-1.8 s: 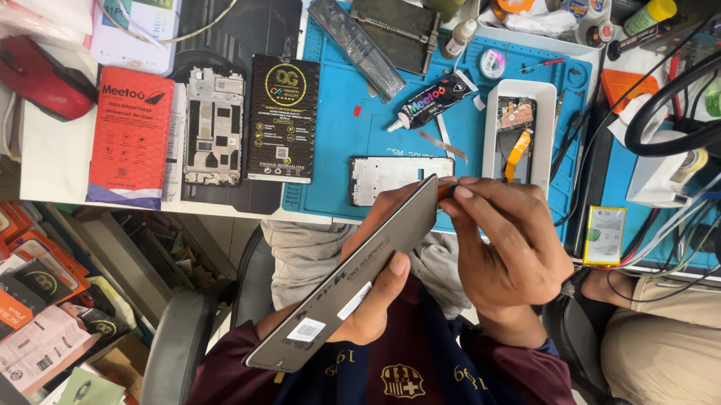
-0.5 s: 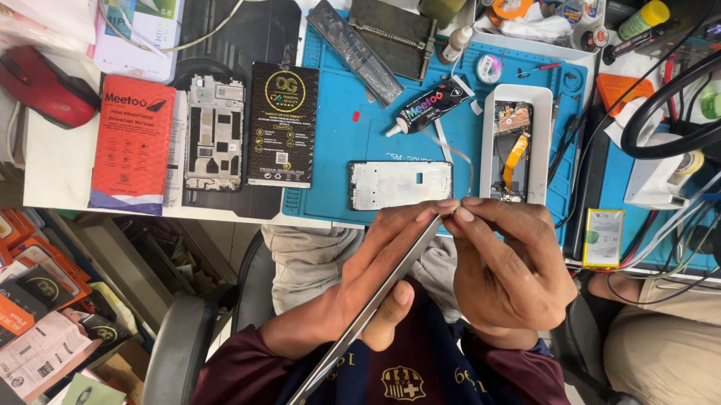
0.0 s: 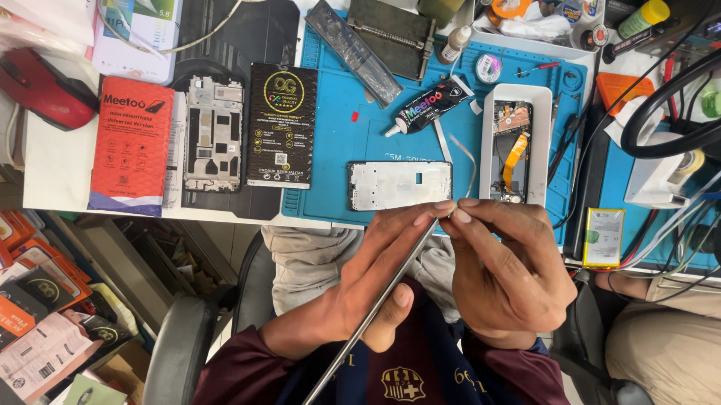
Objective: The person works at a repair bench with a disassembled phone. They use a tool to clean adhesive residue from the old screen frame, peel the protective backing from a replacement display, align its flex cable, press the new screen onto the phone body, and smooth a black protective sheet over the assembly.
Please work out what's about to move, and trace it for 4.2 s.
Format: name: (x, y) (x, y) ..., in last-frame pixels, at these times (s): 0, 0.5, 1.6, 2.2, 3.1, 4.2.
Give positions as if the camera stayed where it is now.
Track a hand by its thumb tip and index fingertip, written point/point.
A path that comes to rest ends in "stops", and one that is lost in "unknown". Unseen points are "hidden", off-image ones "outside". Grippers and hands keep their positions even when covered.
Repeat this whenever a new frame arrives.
thin reddish adhesive backing strip: (471, 161) (461, 160) (456, 158) (455, 161) (465, 179) (451, 174)

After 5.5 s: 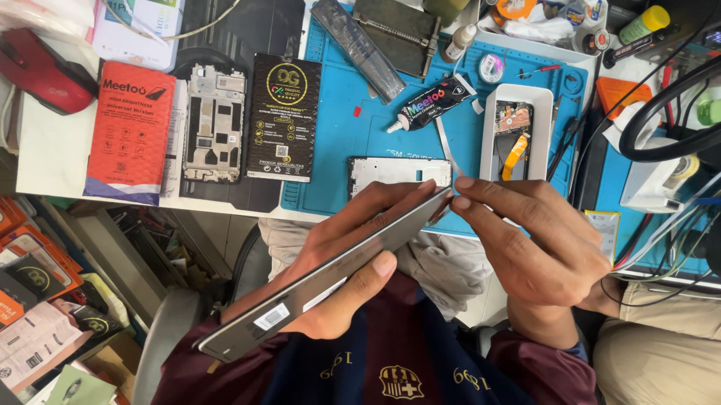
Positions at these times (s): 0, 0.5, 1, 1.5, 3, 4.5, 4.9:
replacement phone display with orange flex cable: (329, 276) (321, 270) (319, 269) (318, 270) (319, 278) (316, 285) (320, 304)
thin reddish adhesive backing strip: (455, 168) (414, 168) (423, 155) (412, 158) stops
left hand: (390, 253)/(424, 195) (390, 261)/(429, 198) (385, 260)/(426, 195) (384, 260)/(425, 199) (383, 263)/(423, 211) (379, 272)/(419, 220) (378, 280)/(420, 223)
right hand: (452, 202)/(465, 195) (453, 213)/(460, 198) (450, 217)/(459, 202) (454, 221)/(459, 201) (459, 246)/(457, 208) (456, 241)/(457, 218) (456, 245)/(458, 217)

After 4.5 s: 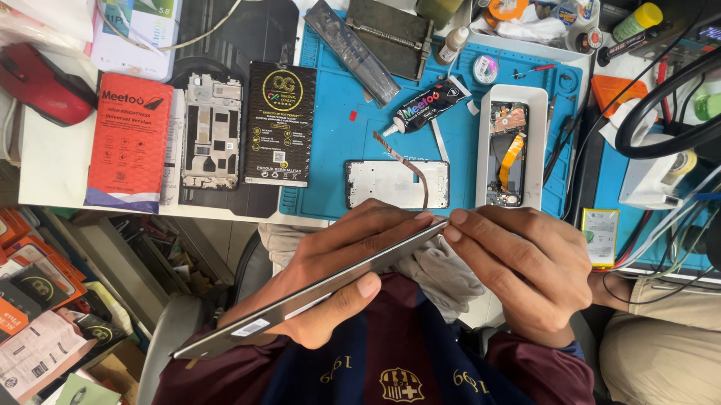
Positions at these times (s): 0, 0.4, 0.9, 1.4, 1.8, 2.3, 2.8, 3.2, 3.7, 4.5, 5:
replacement phone display with orange flex cable: (314, 289) (319, 308) (326, 305) (316, 296) (315, 296) (313, 293) (279, 237) (222, 189) (179, 186) (265, 184) (309, 140)
thin reddish adhesive backing strip: (408, 163) (408, 161) (407, 159) (406, 162) (406, 164) (407, 164) (443, 197) hidden hidden hidden hidden
left hand: (376, 274)/(415, 223) (376, 283)/(416, 225) (382, 276)/(417, 221) (376, 275)/(415, 220) (376, 274)/(416, 224) (378, 276)/(417, 219) (348, 243)/(368, 202) (277, 180)/(265, 143) (225, 175)/(210, 137) (321, 178)/(324, 152) (343, 170)/(368, 101)
right hand: (453, 243)/(452, 220) (452, 247)/(454, 218) (450, 244)/(453, 215) (452, 252)/(454, 224) (451, 248)/(454, 220) (451, 241)/(458, 221) (444, 218)/(449, 216) (416, 187)/(428, 179) (310, 130)/(298, 113) (369, 154)/(360, 129) (429, 188)/(437, 170)

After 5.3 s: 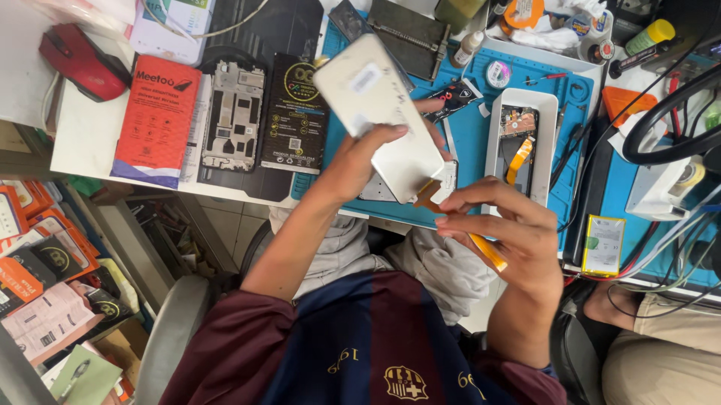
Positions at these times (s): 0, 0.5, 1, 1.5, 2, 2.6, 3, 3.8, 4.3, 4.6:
replacement phone display with orange flex cable: (379, 117) (446, 176) (446, 193) (447, 197) (444, 195) (445, 206) (444, 205) (458, 191) (461, 187) (462, 182)
left hand: (401, 127)/(438, 102) (441, 149)/(457, 166) (419, 149)/(458, 174) (418, 157)/(462, 186) (421, 162)/(456, 182) (434, 220)/(453, 174) (429, 216)/(454, 173) (439, 266)/(434, 159) (444, 267)/(426, 153) (442, 265)/(426, 153)
right hand: (440, 235)/(443, 218) (445, 202)/(446, 180) (428, 196)/(440, 148) (442, 183)/(481, 122) (439, 194)/(487, 122) (447, 181)/(485, 126) (440, 188)/(475, 130) (452, 176)/(500, 122) (452, 170)/(501, 113) (451, 163)/(497, 109)

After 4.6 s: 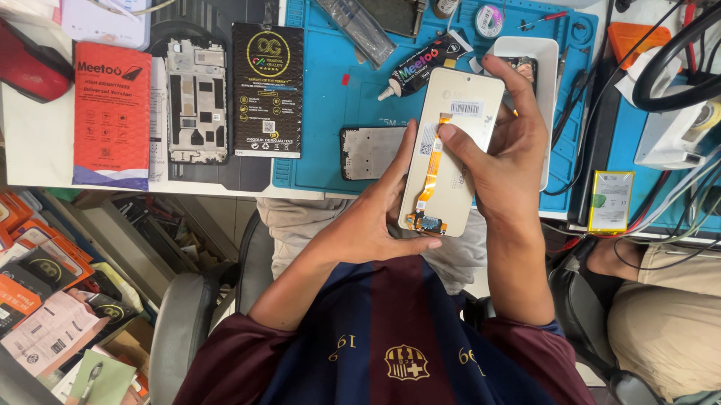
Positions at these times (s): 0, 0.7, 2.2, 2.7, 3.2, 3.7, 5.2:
replacement phone display with orange flex cable: (452, 152) (451, 149) (448, 140) (446, 137) stops
left hand: (437, 242)/(410, 123) (437, 237)/(408, 122) (433, 223)/(405, 121) (430, 223)/(403, 118) (430, 222)/(402, 119) (428, 219)/(398, 118) (427, 226)/(395, 117)
right hand: (438, 132)/(486, 65) (438, 129)/(485, 59) (444, 145)/(504, 63) (415, 195)/(485, 93) (411, 190)/(471, 94) (410, 184)/(462, 96) (407, 184)/(457, 99)

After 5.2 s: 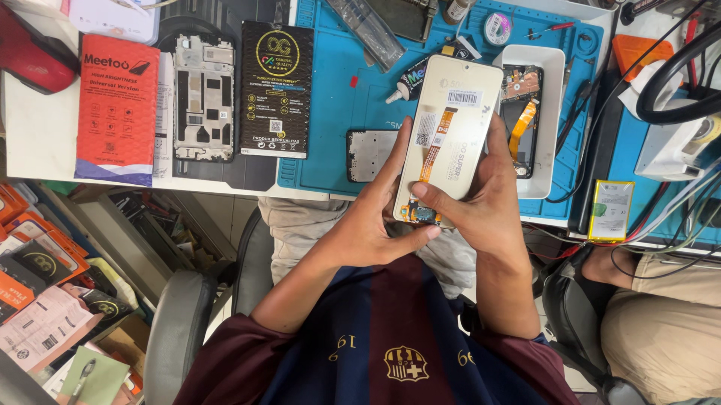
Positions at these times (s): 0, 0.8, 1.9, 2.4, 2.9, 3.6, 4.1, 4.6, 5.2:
replacement phone display with orange flex cable: (448, 141) (447, 141) (448, 140) (450, 138) (437, 128) (450, 136) (444, 133) stops
left hand: (432, 230)/(402, 121) (431, 228)/(402, 120) (429, 222)/(402, 121) (425, 214)/(404, 120) (415, 195)/(393, 119) (414, 201)/(413, 132) (412, 188)/(407, 132) (409, 189)/(402, 134) (413, 203)/(410, 130)
right hand: (412, 187)/(464, 105) (414, 188)/(463, 105) (413, 188)/(458, 110) (413, 186)/(454, 110) (422, 204)/(452, 122) (435, 148)/(456, 111) (431, 139)/(450, 99) stops

